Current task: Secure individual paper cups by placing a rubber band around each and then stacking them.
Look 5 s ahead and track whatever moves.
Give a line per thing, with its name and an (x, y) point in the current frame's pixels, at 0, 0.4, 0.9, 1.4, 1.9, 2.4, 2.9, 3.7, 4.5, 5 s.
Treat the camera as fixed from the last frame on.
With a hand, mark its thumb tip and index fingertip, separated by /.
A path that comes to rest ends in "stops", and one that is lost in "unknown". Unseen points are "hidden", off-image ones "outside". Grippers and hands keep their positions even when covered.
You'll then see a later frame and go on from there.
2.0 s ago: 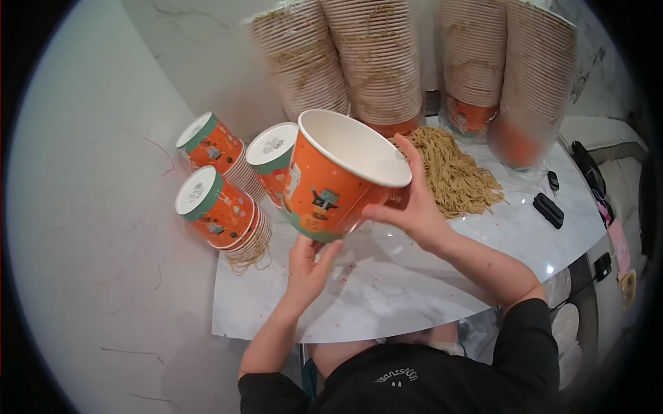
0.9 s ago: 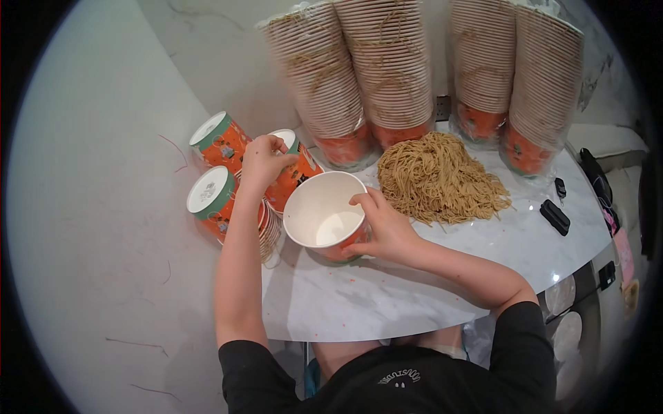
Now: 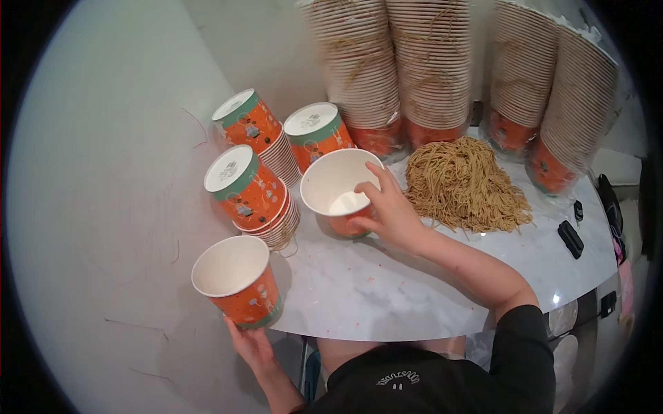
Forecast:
orange paper cup with green base: (344, 193) (317, 229) stops
orange paper cup with green base: (239, 283) (237, 272) (243, 261) stops
orange paper cup with green base: (319, 136) (319, 136) (313, 142) (314, 84) (420, 62) (439, 136) (431, 155) (536, 180) (535, 163) (535, 163)
orange paper cup with green base: hidden hidden hidden (312, 133) (367, 63) (404, 138) (402, 140) (390, 169) (381, 165) (381, 165)
left hand: (223, 317)/(230, 301) (227, 313)/(227, 299) (247, 324)/(221, 311) (315, 217)/(266, 176) (276, 116)/(282, 109) (397, 180)/(397, 163) (389, 182)/(389, 175) (358, 169)/(360, 165) (309, 156)/(300, 147) (310, 131)/(296, 129)
right hand: (355, 222)/(360, 190) (318, 223)/(332, 174) (310, 131)/(311, 124) (307, 70)/(313, 58) (483, 64)/(472, 57) (479, 130)/(474, 126) (468, 146)/(460, 146) (550, 212)/(543, 207) (551, 191)/(558, 191) (402, 228)/(398, 200)

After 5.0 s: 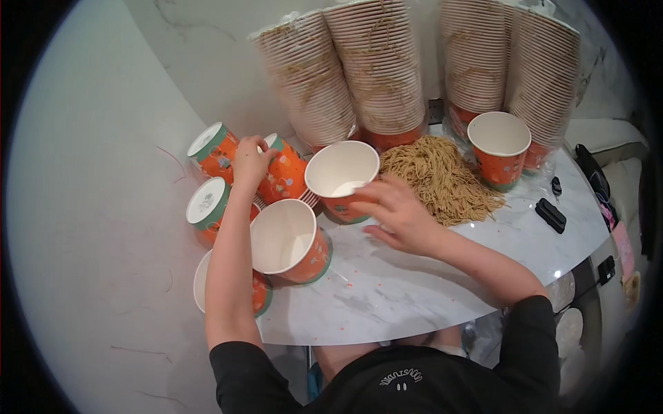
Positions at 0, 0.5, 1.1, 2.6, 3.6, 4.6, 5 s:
orange paper cup with green base: (283, 170) (233, 112) (320, 296) (361, 263) (359, 236) (364, 236) (368, 232)
piece of tan twine: hidden hidden hidden (396, 185) (369, 200) (361, 208) (374, 207)
left hand: (277, 155)/(264, 155) (214, 96)/(204, 98) (276, 320)/(292, 302) (374, 233)/(379, 214) (353, 199)/(355, 193) (354, 209)/(355, 210) (359, 215)/(361, 189)
right hand: (369, 234)/(359, 208) (282, 255)/(275, 204) (339, 231)/(323, 202) (408, 189)/(408, 181) (377, 203)/(378, 198) (372, 215)/(372, 208) (380, 211)/(379, 201)

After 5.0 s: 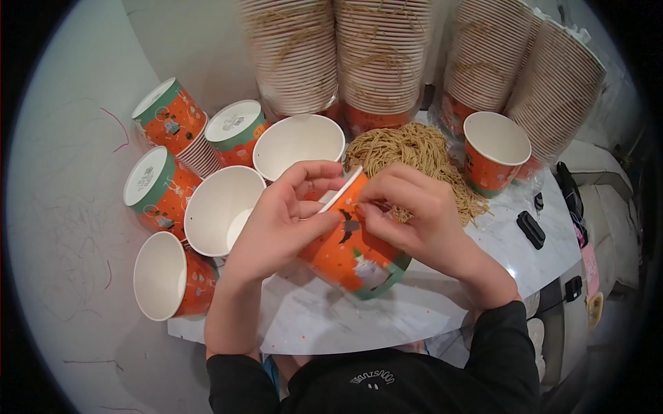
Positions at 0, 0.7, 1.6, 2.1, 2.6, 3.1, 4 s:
orange paper cup with green base: (350, 240) (356, 228) (356, 251) (367, 270) (402, 296) (376, 280) (374, 270)
piece of tan twine: (358, 206) (365, 190) (369, 204) (354, 215) (367, 230) (341, 200) (348, 191)
left hand: (337, 214)/(341, 178) (341, 190)/(354, 174) (344, 212)/(340, 203) (340, 204)/(337, 201) (361, 208)/(390, 196) (326, 171)/(344, 154) (335, 170)/(347, 162)
right hand: (366, 212)/(367, 200) (373, 198)/(374, 187) (399, 196)/(395, 188) (368, 234)/(364, 215) (380, 249)/(373, 243) (357, 222)/(352, 218) (360, 191)/(357, 189)

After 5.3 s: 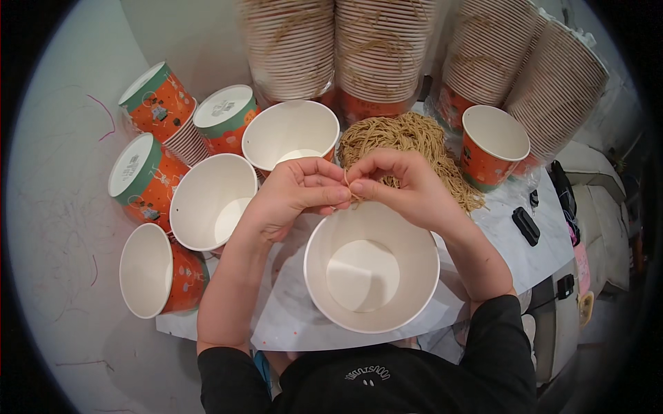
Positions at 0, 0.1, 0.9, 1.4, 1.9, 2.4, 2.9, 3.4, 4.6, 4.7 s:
piece of tan twine: (349, 187) (350, 188) (345, 194) (340, 201) (346, 182) (349, 177) (350, 180) (351, 184) stops
left hand: (344, 190)/(343, 178) (344, 193)/(344, 180) (339, 184)/(341, 182) (341, 192)/(339, 183) (341, 176)/(332, 170) (348, 177)/(330, 173) (347, 176)/(331, 174) (328, 161)/(314, 145) (347, 183)/(344, 180) (350, 185)/(345, 182)
right hand: (354, 187)/(352, 183) (354, 189)/(355, 181) (353, 195)/(354, 187) (355, 205)/(353, 195) (352, 182)/(353, 180) (353, 178)/(357, 177) stops

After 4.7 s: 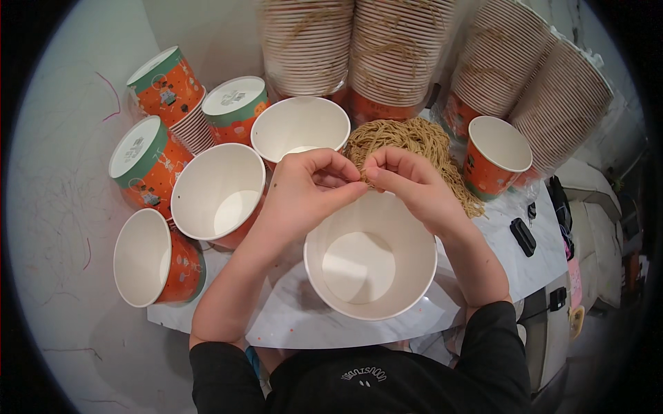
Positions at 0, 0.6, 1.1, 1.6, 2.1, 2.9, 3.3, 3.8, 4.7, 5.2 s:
orange paper cup with green base: (370, 256) (371, 258) (373, 258) (372, 257) (368, 270) (363, 275) (364, 274) (364, 274) (393, 218) (392, 230)
piece of tan twine: (366, 181) (358, 187) (356, 188) (357, 181) (359, 177) (360, 161) (353, 162) (367, 170) (314, 163) (363, 208)
left hand: (359, 183)/(354, 180) (352, 180)/(352, 181) (341, 172)/(340, 175) (351, 173)/(351, 162) (351, 173)/(352, 146) (337, 175)/(329, 150) (296, 176)/(304, 170) (327, 196)/(331, 183) (223, 167)/(235, 148) (357, 204)/(350, 188)
right hand: (367, 175)/(367, 180) (359, 191)/(364, 188) (367, 195)/(373, 191) (360, 190)/(363, 169) (361, 193)/(359, 182) (371, 188)/(345, 146) (476, 102)/(457, 100) (442, 129)/(418, 143) (424, 179)/(420, 167) (359, 219)/(350, 177)

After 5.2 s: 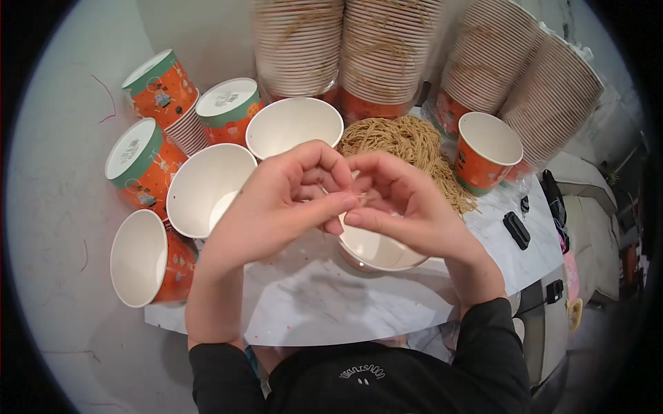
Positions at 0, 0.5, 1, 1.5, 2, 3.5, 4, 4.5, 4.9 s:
orange paper cup with green base: (383, 234) (383, 234) (383, 234) (374, 221) (362, 180) (362, 180) (377, 191) (378, 190) (381, 196)
piece of tan twine: (357, 202) (367, 187) (419, 175) (445, 156) (381, 186) (342, 128) (358, 137) (355, 137) (360, 142)
left hand: (351, 198)/(345, 183) (348, 187)/(347, 179) (388, 255)/(390, 218) (350, 227)/(362, 190) (320, 229)/(329, 137) (336, 205)/(337, 139) (337, 203)/(346, 157) (340, 201)/(354, 165) (344, 203)/(351, 168)
right hand: (354, 212)/(345, 173) (375, 195)/(363, 152) (418, 151)/(418, 145) (447, 166)/(449, 157) (393, 192)/(403, 182) (374, 208)/(383, 200) (395, 187)/(404, 177) (391, 196)/(402, 186) (392, 197)/(404, 183)

